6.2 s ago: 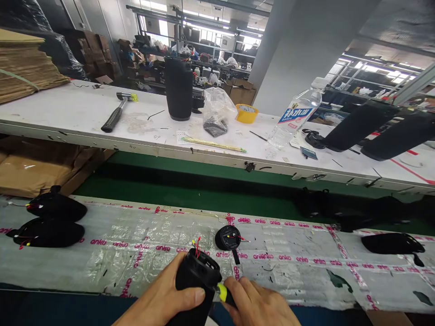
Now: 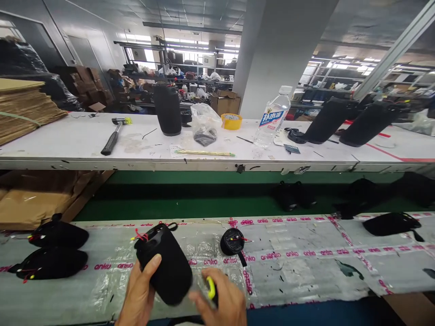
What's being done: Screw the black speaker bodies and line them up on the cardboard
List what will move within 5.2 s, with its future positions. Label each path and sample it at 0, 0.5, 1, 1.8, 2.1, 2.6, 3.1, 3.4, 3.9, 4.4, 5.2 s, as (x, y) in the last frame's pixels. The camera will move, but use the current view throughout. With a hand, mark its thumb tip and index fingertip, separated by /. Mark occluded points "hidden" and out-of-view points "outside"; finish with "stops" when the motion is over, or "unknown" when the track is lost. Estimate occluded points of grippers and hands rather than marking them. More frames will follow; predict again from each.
black cylindrical speaker body: (164, 264) (166, 244) (169, 241) stops
black cylindrical speaker body: (232, 242) (230, 242) (203, 300) (193, 319) (194, 318) (197, 323) (195, 320) (195, 320) (196, 319) (199, 320) (211, 301)
yellow and black utility knife: (211, 289) (232, 235) (239, 254) (231, 308) (230, 306) (233, 316) (226, 308) (230, 307) (229, 308) (228, 307) (238, 287)
left hand: (162, 249)/(161, 241) (177, 243)/(160, 234) (197, 273)/(210, 268) (191, 303)/(207, 283) (194, 306)/(208, 284) outside/(209, 281) (199, 318)/(207, 278) (192, 315)/(206, 280) (197, 320)/(211, 284) (204, 319)/(211, 278) (194, 306)/(205, 263)
right hand: (197, 289)/(205, 271) (230, 247)/(235, 226) (234, 293)/(220, 248) (225, 307)/(226, 304) (226, 305)/(228, 305) (233, 315)/(238, 317) (228, 311)/(230, 314) (225, 311)/(228, 308) (227, 311)/(228, 310) (227, 311)/(233, 313) (235, 307)/(219, 273)

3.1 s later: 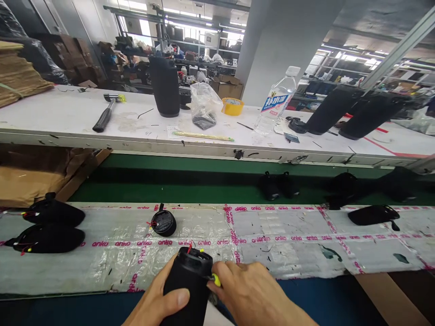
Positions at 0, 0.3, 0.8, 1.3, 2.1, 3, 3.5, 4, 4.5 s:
black cylindrical speaker body: (188, 288) (187, 288) (187, 287) (191, 288) (200, 274) (184, 277) (184, 284) (185, 288) (189, 286)
yellow and black utility knife: (216, 280) (220, 279) (219, 280) (219, 279) (229, 263) (219, 279) (216, 281) (219, 287) (217, 284)
left hand: (191, 287)/(200, 254) (185, 284)/(199, 256) (190, 288)/(203, 259) (196, 287)/(204, 254) (187, 276)/(199, 242) (189, 271)/(196, 248) (191, 281)/(198, 250) (197, 289)/(198, 253) (197, 281)/(195, 252)
right hand: (218, 282)/(220, 284) (216, 282)/(218, 280) (217, 283)/(219, 281) (217, 283)/(222, 284) (225, 279)/(211, 251) (214, 282)/(215, 278) (210, 286)/(218, 282) (213, 289)/(222, 287) (209, 289)/(220, 288)

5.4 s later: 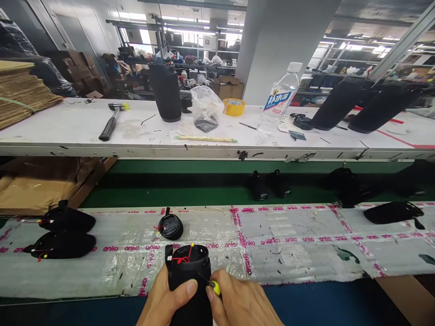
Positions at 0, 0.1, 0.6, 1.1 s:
yellow and black utility knife: (215, 287) (215, 286) (214, 284) (205, 279)
left hand: (195, 275)/(195, 255) (195, 274)/(193, 253) (198, 270)/(184, 247) (190, 263)/(181, 249)
right hand: (219, 289)/(214, 288) (219, 288)/(213, 288) (217, 286)/(214, 288) (203, 284)/(203, 282)

